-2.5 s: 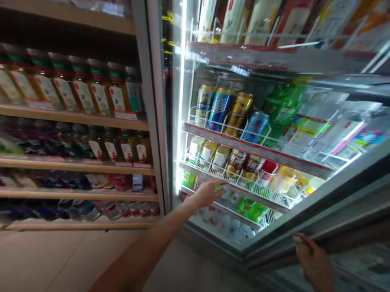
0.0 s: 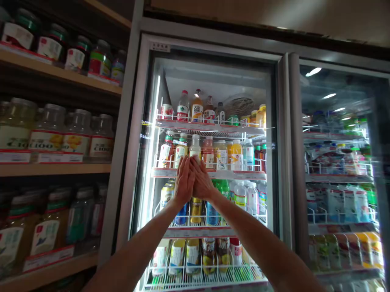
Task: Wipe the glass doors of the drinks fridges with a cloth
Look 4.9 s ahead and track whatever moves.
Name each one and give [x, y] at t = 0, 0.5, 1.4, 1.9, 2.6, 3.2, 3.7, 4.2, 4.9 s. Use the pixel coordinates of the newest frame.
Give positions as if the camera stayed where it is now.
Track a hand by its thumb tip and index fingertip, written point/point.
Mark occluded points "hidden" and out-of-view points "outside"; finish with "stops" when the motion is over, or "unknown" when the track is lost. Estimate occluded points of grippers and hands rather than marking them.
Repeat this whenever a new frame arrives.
small off-white cloth: [244, 157] [240, 175] [237, 173] [190, 153] [215, 187] [191, 188] [203, 209] [191, 166] [200, 169]
left hand: [193, 175]/[190, 160] [232, 174]/[236, 166] [229, 182]/[241, 173] [206, 164]/[206, 151] [207, 195]/[219, 186] [193, 197]/[195, 183] [196, 213]/[205, 204] [204, 179]/[202, 165] [207, 176]/[201, 165]
right hand: [185, 183]/[182, 164] [249, 172]/[245, 161] [263, 177]/[262, 165] [260, 177]/[260, 166] [251, 182]/[256, 169] [252, 183]/[255, 171] [253, 184]/[255, 172] [255, 185]/[257, 172] [254, 191]/[254, 175]

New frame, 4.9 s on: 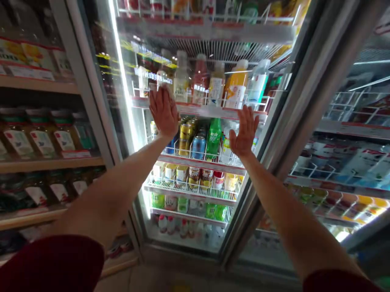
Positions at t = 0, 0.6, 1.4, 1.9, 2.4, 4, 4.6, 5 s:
small off-white cloth: [165, 94] [182, 116] [253, 113] [234, 108] [191, 132] hidden [149, 143] [118, 131]
left hand: [175, 105]/[168, 89] [184, 128]/[185, 114] [157, 134]/[149, 113] [156, 136]/[149, 114] [156, 135]/[149, 114] [154, 140]/[150, 124] [129, 162]/[129, 148] [110, 156]/[108, 141]
right hand: [230, 128]/[237, 109] [222, 135]/[224, 116] [241, 125]/[254, 106] [213, 122]/[225, 108] [189, 143]/[188, 129] unknown

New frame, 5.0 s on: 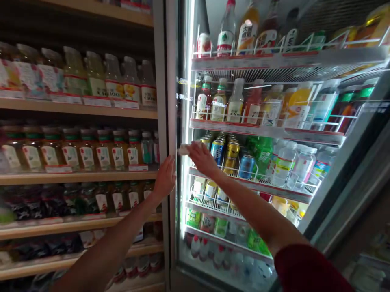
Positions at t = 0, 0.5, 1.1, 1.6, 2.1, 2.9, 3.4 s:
small off-white cloth: [185, 150] [208, 149] [246, 170] [308, 153] [288, 207] [256, 212] [225, 164]
left hand: [175, 172]/[176, 158] [185, 170]/[187, 158] [219, 182]/[226, 170] [247, 200]/[254, 187] [250, 207]/[257, 194] [235, 203]/[245, 193] [203, 187]/[208, 175]
right hand: [193, 167]/[183, 158] [209, 170]/[200, 160] [254, 182]/[245, 174] [291, 182]/[285, 171] [297, 201]/[287, 188] [266, 207]/[257, 201] [229, 185]/[222, 178]

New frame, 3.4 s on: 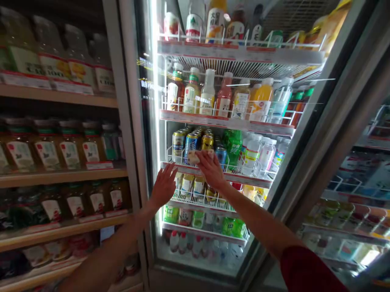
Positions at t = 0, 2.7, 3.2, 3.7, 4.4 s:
small off-white cloth: [196, 157] hidden [165, 80] [235, 100] [211, 97]

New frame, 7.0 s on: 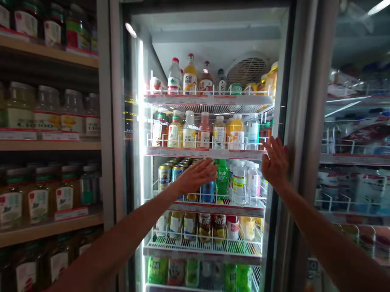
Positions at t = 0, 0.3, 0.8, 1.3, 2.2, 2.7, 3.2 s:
small off-white cloth: [210, 169] [176, 150] [212, 170] [142, 150] [183, 141] [203, 136] [209, 119]
left hand: [196, 166]/[205, 163] [178, 159]/[185, 151] [201, 169]/[213, 166] [161, 162]/[164, 151] [185, 162]/[175, 143] [184, 161]/[175, 143] [182, 161]/[174, 143]

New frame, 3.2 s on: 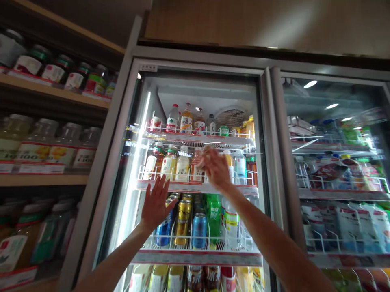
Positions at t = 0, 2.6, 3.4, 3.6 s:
small off-white cloth: [204, 158] hidden [173, 232] [174, 187]
left hand: [176, 198]/[170, 181] [164, 240]/[164, 217] [140, 246]/[148, 225] [130, 241]/[134, 221]

